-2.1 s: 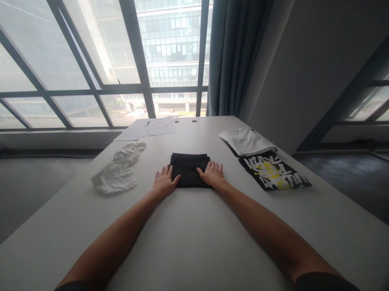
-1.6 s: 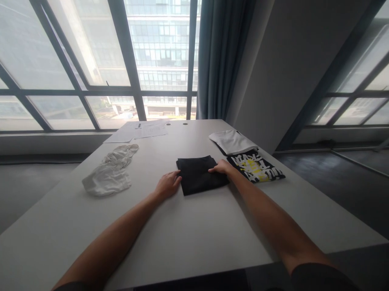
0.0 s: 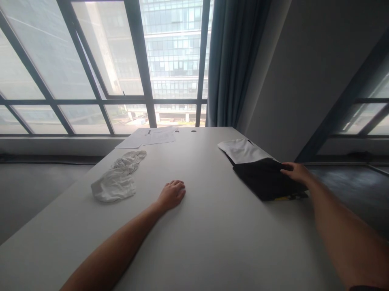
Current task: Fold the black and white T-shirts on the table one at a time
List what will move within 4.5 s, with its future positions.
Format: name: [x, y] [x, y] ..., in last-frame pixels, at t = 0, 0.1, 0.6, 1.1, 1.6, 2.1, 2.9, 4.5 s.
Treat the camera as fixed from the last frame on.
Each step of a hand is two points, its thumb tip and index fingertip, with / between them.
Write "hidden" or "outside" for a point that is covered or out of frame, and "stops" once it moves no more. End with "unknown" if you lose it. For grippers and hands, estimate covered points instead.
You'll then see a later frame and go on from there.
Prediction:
white T-shirt: [119, 178] [119, 178] [121, 173] [164, 170] [171, 168] [167, 172] [177, 180] [195, 130]
left hand: [184, 191]/[185, 190] [183, 190]/[185, 188] [136, 174]/[126, 169] [184, 185]/[186, 183] [156, 156]/[153, 156] [136, 155]/[139, 163] [167, 165]/[168, 163] [126, 81]/[114, 86]

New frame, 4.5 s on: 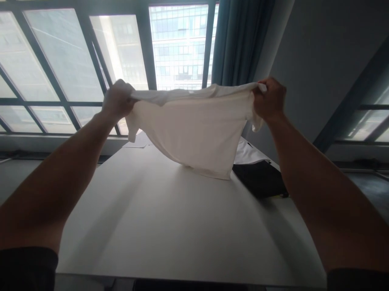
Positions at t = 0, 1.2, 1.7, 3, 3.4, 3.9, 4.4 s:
white T-shirt: [194, 129] [188, 183] [190, 180] [190, 181] [190, 185] [188, 189] [188, 185]
left hand: [140, 89]/[130, 92] [171, 160]/[169, 158] [173, 176]/[170, 170] [168, 178]/[163, 182] [168, 158]/[166, 157] [162, 157]/[162, 155] [186, 191]/[186, 178]

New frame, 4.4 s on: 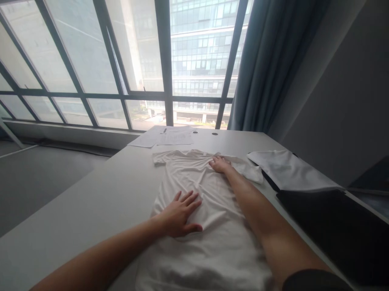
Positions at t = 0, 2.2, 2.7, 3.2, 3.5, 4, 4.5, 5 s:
white T-shirt: [204, 209] [204, 212] [212, 213] [213, 213] [212, 213] [212, 207] [220, 217] [231, 229]
right hand: [209, 161]/[213, 157] [226, 173]/[225, 173] [226, 173]/[225, 173] [227, 174]/[225, 174] [226, 174]/[225, 174] [224, 185]/[222, 181] [260, 229]/[257, 223] [256, 239]/[258, 236]

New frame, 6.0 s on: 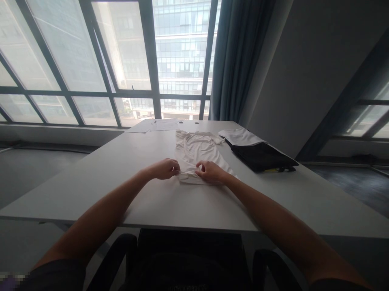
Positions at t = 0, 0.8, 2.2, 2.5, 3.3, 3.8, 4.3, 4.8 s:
white T-shirt: [200, 157] [198, 154] [195, 163] [196, 168] [195, 188] stops
left hand: [179, 173]/[178, 175] [177, 173]/[179, 174] [186, 169]/[184, 168] [189, 179]/[194, 168] [180, 149]/[180, 146] [175, 158]/[176, 155] [171, 146]/[169, 145] [172, 139]/[171, 136]
right hand: [196, 173]/[196, 168] [201, 173]/[198, 172] [202, 158]/[202, 156] [202, 161]/[202, 155] [186, 146]/[188, 141] [186, 158]/[187, 151] [185, 145]/[186, 147] [195, 145]/[195, 144]

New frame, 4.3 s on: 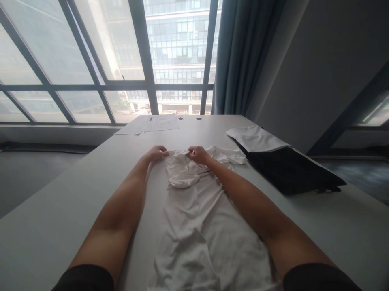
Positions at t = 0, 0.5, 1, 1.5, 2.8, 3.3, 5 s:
white T-shirt: [201, 210] [200, 207] [199, 208] [200, 209] [197, 202] [198, 204] [187, 195]
left hand: [169, 155]/[167, 154] [170, 145]/[169, 141] [184, 161]/[176, 148] [176, 149]/[170, 148] [180, 141]/[173, 133] [190, 163]/[186, 155] [175, 150]/[175, 149]
right hand: [187, 154]/[188, 157] [200, 152]/[199, 151] [202, 150]/[203, 152] [198, 149]/[204, 147] [201, 149]/[204, 138] [196, 157]/[198, 150] [181, 145]/[183, 141]

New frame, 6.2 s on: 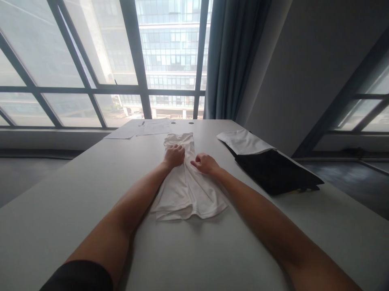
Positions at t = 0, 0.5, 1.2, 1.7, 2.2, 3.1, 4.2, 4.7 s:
white T-shirt: [184, 178] [184, 176] [183, 176] [179, 176] [177, 173] [177, 175] [185, 184] [184, 186]
left hand: [184, 152]/[183, 153] [184, 209]/[187, 194] [173, 201]/[174, 206] [177, 194]/[177, 201] [183, 169]/[184, 166] [180, 204]/[180, 195] [188, 155]/[186, 152] [190, 158]/[188, 153]
right hand: [191, 162]/[196, 163] [204, 194]/[202, 185] [210, 185]/[202, 171] [182, 185]/[183, 181] [174, 197]/[172, 194] [199, 216]/[202, 206] [184, 182]/[186, 169] [185, 178]/[187, 166]

